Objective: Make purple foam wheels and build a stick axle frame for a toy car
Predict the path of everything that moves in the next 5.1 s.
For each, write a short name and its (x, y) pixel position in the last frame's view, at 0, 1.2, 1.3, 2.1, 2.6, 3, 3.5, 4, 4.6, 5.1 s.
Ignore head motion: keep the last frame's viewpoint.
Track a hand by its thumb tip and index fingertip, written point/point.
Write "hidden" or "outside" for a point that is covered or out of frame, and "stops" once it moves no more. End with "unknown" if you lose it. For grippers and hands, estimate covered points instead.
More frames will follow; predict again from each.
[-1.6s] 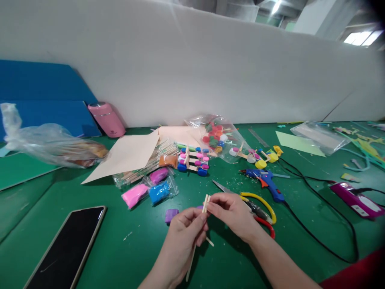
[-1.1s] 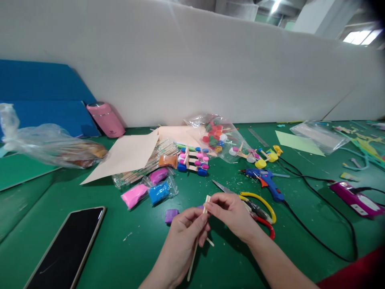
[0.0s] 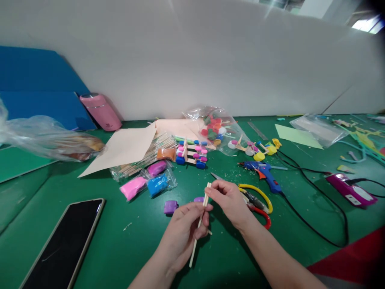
long wooden stick: (199, 226) (199, 225) (199, 224) (176, 196) (184, 189) (185, 197) (185, 201) (193, 205) stops
red and yellow scissors: (244, 197) (244, 197) (244, 197) (244, 197) (241, 197) (251, 198) (235, 223) (231, 221) stops
short wooden stick piece: (208, 194) (208, 194) (207, 194) (204, 222) stops
left hand: (206, 206)/(214, 208) (208, 205)/(215, 209) (208, 205)/(215, 209) (177, 187)/(185, 185) (190, 188)/(196, 190) (188, 191)/(196, 197) (192, 197)/(199, 199) (197, 203)/(204, 215) (199, 206)/(205, 218) (199, 204)/(205, 211)
right hand: (206, 189)/(211, 198) (207, 187)/(212, 198) (206, 187)/(212, 198) (210, 218)/(210, 220) (258, 213)/(251, 195) (254, 213)/(247, 196) (241, 250)/(234, 209) (232, 249)/(230, 211) (230, 243)/(230, 213) (233, 228)/(233, 221)

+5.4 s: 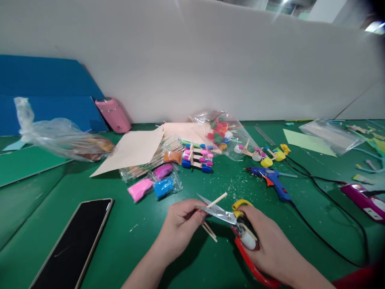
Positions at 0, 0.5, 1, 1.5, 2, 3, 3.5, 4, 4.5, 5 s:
red and yellow scissors: (240, 227) (239, 228) (241, 231) (241, 235) (240, 233) (239, 229) (242, 228) (254, 207) stops
left hand: (206, 210)/(212, 216) (207, 210)/(210, 216) (207, 211)/(210, 219) (208, 213)/(210, 221) (208, 208)/(208, 218) (210, 208)/(208, 217) (200, 205)/(201, 215) (211, 215)/(216, 218) (206, 215)/(212, 210) (204, 218)/(210, 216)
right hand: (242, 236)/(238, 223) (242, 240)/(238, 229) (242, 242)/(239, 234) (240, 246)/(239, 236) (239, 244)/(238, 237) (240, 241)/(240, 237) (240, 241)/(241, 231) (260, 214)/(257, 198) (219, 212)/(220, 216) (217, 213)/(221, 221)

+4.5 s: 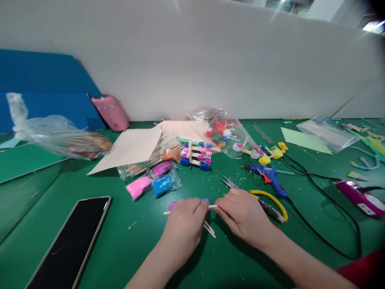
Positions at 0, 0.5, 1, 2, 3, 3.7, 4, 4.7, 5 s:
long wooden stick: (197, 209) (197, 211) (197, 211) (190, 216) (193, 222) stops
red and yellow scissors: (253, 204) (253, 204) (253, 204) (253, 204) (251, 203) (257, 208) (247, 226) (244, 227) (243, 228)
short wooden stick piece: hidden hidden hidden (216, 205) (205, 211) (204, 209) stops
left hand: (204, 212)/(210, 206) (202, 215)/(209, 213) (202, 215)/(208, 215) (207, 204)/(213, 204) (210, 204)/(212, 209) (207, 201)/(210, 204) (207, 204)/(210, 207) (207, 206)/(213, 207) (207, 206)/(214, 209)
right hand: (217, 208)/(218, 213) (215, 209)/(219, 217) (215, 210)/(219, 219) (216, 202)/(212, 219) (268, 217)/(261, 198) (266, 224)/(258, 204) (249, 251)/(242, 212) (249, 257)/(241, 211) (248, 257)/(238, 217)

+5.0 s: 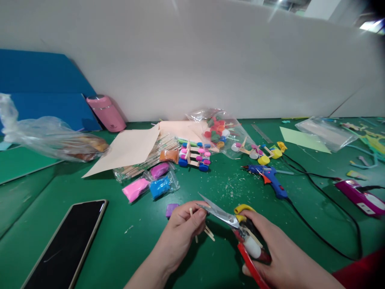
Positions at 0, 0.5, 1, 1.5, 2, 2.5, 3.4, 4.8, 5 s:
long wooden stick: (194, 225) (195, 226) (198, 231) (197, 232) (201, 231) hidden hidden (195, 223) (198, 225)
red and yellow scissors: (243, 231) (243, 237) (247, 226) (251, 219) (238, 219) (245, 232) (243, 235) (253, 203) (253, 202)
short wooden stick piece: (203, 211) (203, 212) (210, 216) (209, 214) (213, 216) (197, 211) (200, 210) (201, 204) (204, 204)
left hand: (206, 209)/(213, 213) (208, 211)/(212, 220) (209, 210)/(216, 221) (212, 212)/(219, 215) (215, 214)/(222, 216) (202, 212)/(215, 211) (201, 211)/(212, 203) (199, 200)/(208, 199) (201, 202)/(208, 203)
right hand: (248, 262)/(237, 219) (240, 261)/(241, 239) (241, 235)/(244, 231) (246, 229)/(245, 214) (231, 231)/(230, 217) (246, 251)/(242, 224) (241, 255)/(239, 226) (243, 205)/(241, 196) (215, 204)/(211, 198)

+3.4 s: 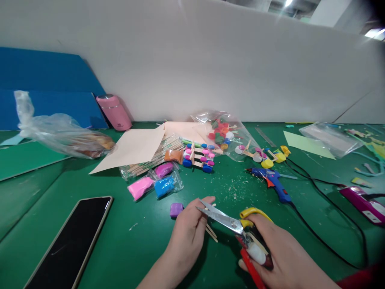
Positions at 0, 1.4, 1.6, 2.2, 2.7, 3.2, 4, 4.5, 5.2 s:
long wooden stick: hidden (201, 222) (204, 223) (189, 210) (185, 204) (153, 197) (142, 221) (132, 233) (132, 233)
red and yellow scissors: (247, 237) (257, 205) stops
short wooden stick piece: (205, 210) (207, 203) (209, 204) (223, 199) (215, 227) (215, 230) stops
left hand: (206, 211)/(217, 203) (205, 199)/(213, 199) (206, 201)/(214, 203) (187, 186)/(197, 184) (186, 186)/(193, 187) (167, 191)/(169, 194) (152, 212)/(151, 210) (177, 229)/(177, 224) (206, 232)/(206, 237)
right hand: (245, 256)/(243, 228) (247, 207)/(246, 197) (220, 204)/(216, 198) (227, 186)/(224, 194) (217, 222)/(212, 226) (231, 225)/(225, 225) (215, 233)/(214, 235) (214, 232)/(212, 235) (217, 230)/(218, 235)

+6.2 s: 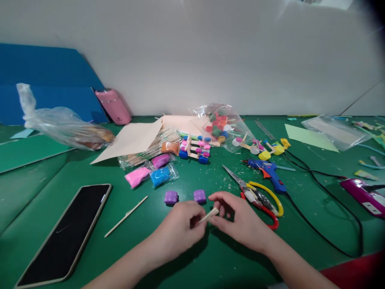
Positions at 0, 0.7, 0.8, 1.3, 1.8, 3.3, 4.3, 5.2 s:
short wooden stick piece: (208, 216) (210, 206) stops
short wooden stick piece: (206, 215) (208, 206) stops
short wooden stick piece: (209, 217) (212, 206) stops
left hand: (204, 219)/(205, 227) (210, 208)/(211, 215) (212, 211)/(211, 217) (212, 212)/(210, 220) (211, 212)/(208, 221) (212, 212)/(207, 221) (213, 211)/(211, 226) (213, 209)/(211, 226)
right hand: (210, 219)/(207, 204) (204, 202)/(210, 207) (204, 205)/(209, 208) (204, 206)/(207, 208) (203, 207)/(207, 208) (200, 209)/(207, 209) (202, 202)/(209, 207) (202, 202)/(208, 209)

